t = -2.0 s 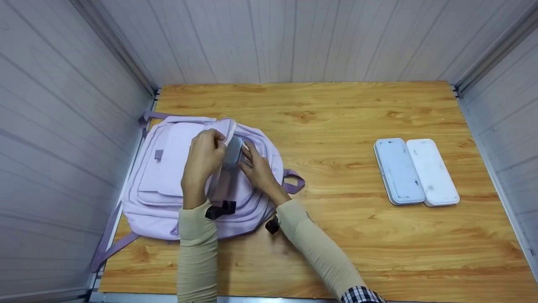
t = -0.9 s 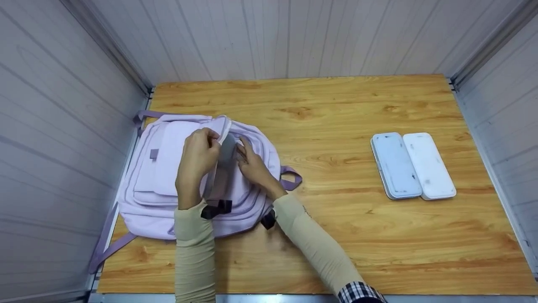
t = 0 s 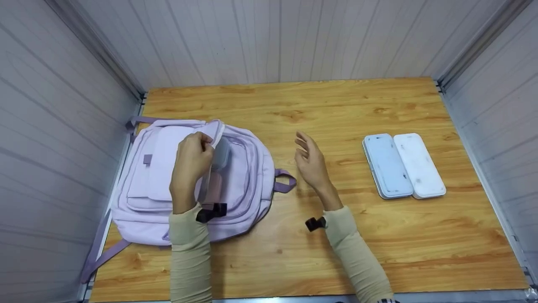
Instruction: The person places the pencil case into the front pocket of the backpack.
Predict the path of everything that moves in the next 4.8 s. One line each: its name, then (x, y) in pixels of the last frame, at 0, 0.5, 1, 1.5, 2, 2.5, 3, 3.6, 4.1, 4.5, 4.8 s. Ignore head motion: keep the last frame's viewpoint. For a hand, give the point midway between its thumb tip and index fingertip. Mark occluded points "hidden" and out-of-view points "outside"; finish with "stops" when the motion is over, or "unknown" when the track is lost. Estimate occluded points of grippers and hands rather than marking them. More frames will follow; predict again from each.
light blue pencil case: (388, 166) (388, 166) (388, 166) (388, 166) (387, 166) (387, 166) (387, 166) (389, 164) (377, 154) (359, 150) (341, 149)
right hand: (295, 139) (331, 150) (353, 156) (380, 167) (396, 178) (394, 183) (391, 183) (398, 180) (389, 175) (373, 172) (357, 170)

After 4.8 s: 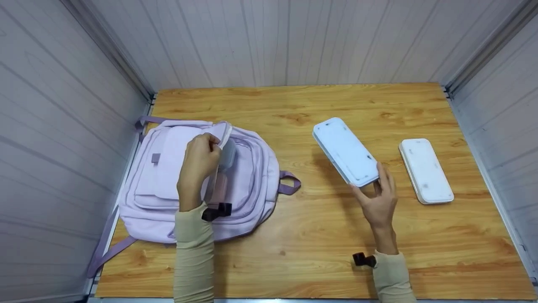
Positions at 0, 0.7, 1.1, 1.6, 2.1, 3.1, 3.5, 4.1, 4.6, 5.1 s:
light blue pencil case: (346, 152) (299, 161) (269, 174) (251, 187) (239, 191) (231, 187) (228, 185) (225, 181) (223, 180) (221, 180)
right hand: (362, 173) (321, 179) (295, 187) (275, 197) (259, 196) (250, 184) (241, 178) (232, 182) (228, 185) (228, 186)

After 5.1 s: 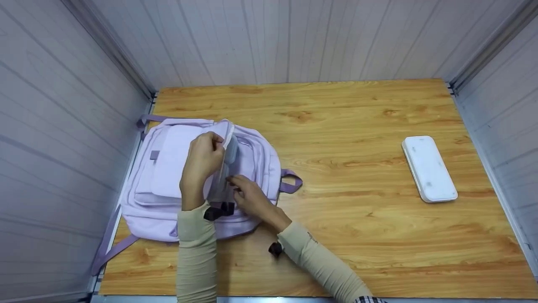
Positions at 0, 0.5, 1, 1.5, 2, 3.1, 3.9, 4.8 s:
white pencil case: (430, 168) (430, 168) (430, 168) (430, 168) (430, 168) (429, 168) (430, 168) (413, 154)
right hand: (228, 184) (240, 180) (283, 161) (329, 151) (381, 154) (443, 186) (439, 186) (425, 173)

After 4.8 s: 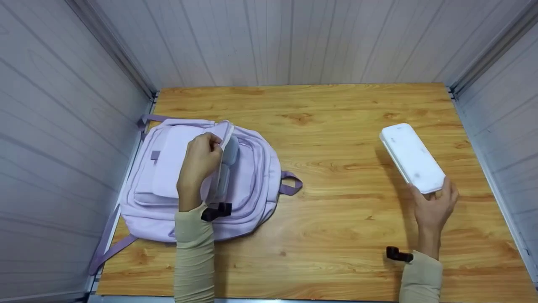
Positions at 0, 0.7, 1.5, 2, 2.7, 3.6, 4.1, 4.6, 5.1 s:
white pencil case: (413, 158) (365, 146) (305, 151) (265, 162) (250, 165) (239, 163) (236, 162) (234, 162) hidden
right hand: (425, 177) (385, 164) (328, 161) (290, 168) (266, 166) (238, 162) (231, 159) stops

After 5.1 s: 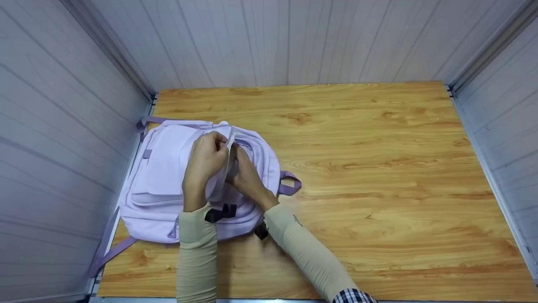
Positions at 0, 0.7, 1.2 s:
left hand: (222, 142) (230, 146) (240, 161)
right hand: (226, 158) (263, 149) (300, 143)

